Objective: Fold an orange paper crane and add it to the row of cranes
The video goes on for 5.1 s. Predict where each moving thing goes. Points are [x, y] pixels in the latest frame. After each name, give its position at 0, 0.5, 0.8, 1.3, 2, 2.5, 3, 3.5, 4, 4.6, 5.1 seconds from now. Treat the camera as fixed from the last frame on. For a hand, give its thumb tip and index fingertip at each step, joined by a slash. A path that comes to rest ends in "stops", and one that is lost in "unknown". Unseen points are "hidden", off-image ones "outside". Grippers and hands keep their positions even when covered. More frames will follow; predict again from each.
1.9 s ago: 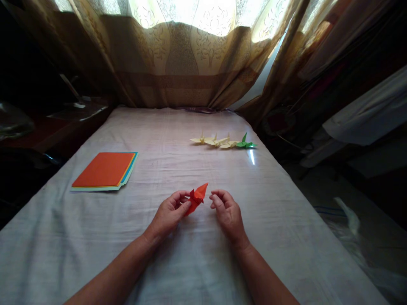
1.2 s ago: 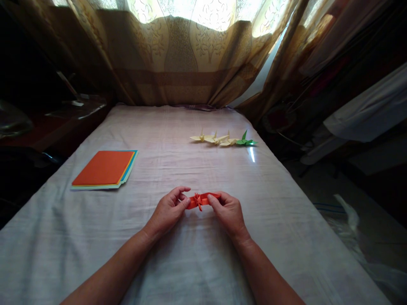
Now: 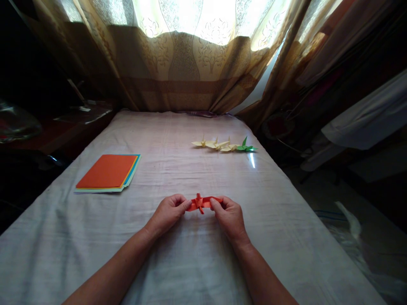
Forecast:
orange paper crane: [200, 203] [199, 203] [199, 202] [199, 199] [195, 208] [204, 184] [245, 162] [248, 152] [249, 152] [244, 152] [239, 153]
left hand: [195, 200]/[186, 210] [193, 201]/[185, 209] [192, 199]/[183, 209] [191, 195]/[186, 203] [170, 190]/[172, 194] [167, 183]/[169, 189] [162, 167]/[163, 173] [163, 165]/[164, 169] stops
right hand: [212, 199]/[209, 204] [212, 199]/[210, 205] [213, 197]/[211, 205] [212, 194]/[210, 198] [199, 205]/[204, 207] [211, 182]/[212, 185] [249, 164]/[248, 164] [251, 155]/[251, 156] [249, 157]/[255, 157] [247, 155]/[248, 157] [244, 155]/[243, 158]

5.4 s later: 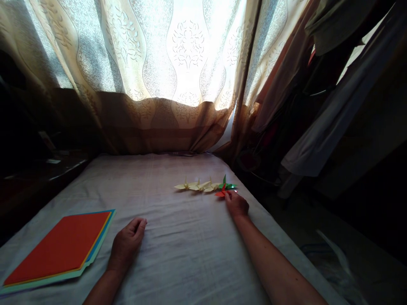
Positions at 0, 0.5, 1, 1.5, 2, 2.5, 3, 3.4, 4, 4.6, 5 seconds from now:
left hand: [144, 222]/[144, 226] [144, 222]/[144, 226] [144, 222]/[144, 226] [144, 222]/[145, 227] [144, 222]/[145, 227] [144, 223]/[145, 227] [144, 222]/[145, 226] [143, 222]/[145, 227] [112, 266]/[118, 253] [88, 267]/[82, 257] [84, 265]/[79, 257]
right hand: [227, 194]/[227, 196] [224, 191]/[225, 194] [224, 200]/[224, 199] [224, 203]/[225, 199] [224, 195]/[227, 193] [224, 194]/[227, 194] [220, 209]/[218, 211] [213, 229]/[210, 233] [212, 259]/[212, 260] [214, 268]/[213, 264] [214, 267]/[213, 263]

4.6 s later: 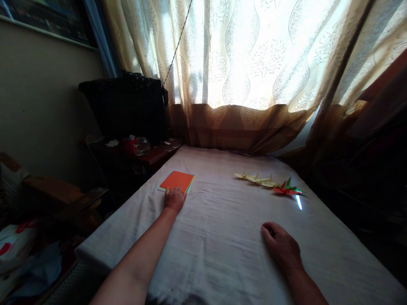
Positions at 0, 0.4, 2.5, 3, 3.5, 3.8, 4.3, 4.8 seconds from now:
orange square paper sheet: [177, 180] [177, 180] [179, 181] [178, 182] [179, 181] [180, 180] [189, 178] [229, 201]
left hand: [185, 194]/[182, 188] [183, 192]/[181, 188] [182, 191]/[179, 188] [182, 192]/[180, 188] [182, 190]/[180, 187] [182, 189]/[180, 186] [190, 182]/[188, 181] [215, 180]/[213, 183]

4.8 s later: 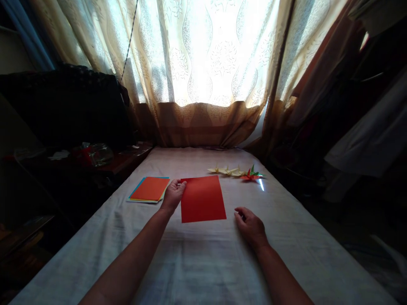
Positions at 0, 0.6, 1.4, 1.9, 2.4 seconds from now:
orange square paper sheet: [203, 199] [204, 212] [202, 216] [207, 211] [206, 208]
left hand: [187, 181]/[186, 184] [188, 199]/[193, 193] [183, 208]/[188, 207] [187, 214]/[189, 216] [194, 214]/[201, 203]
right hand: [237, 213]/[235, 211] [230, 216]/[226, 214] [218, 227]/[215, 224] [225, 220]/[223, 224] [221, 210]/[221, 217]

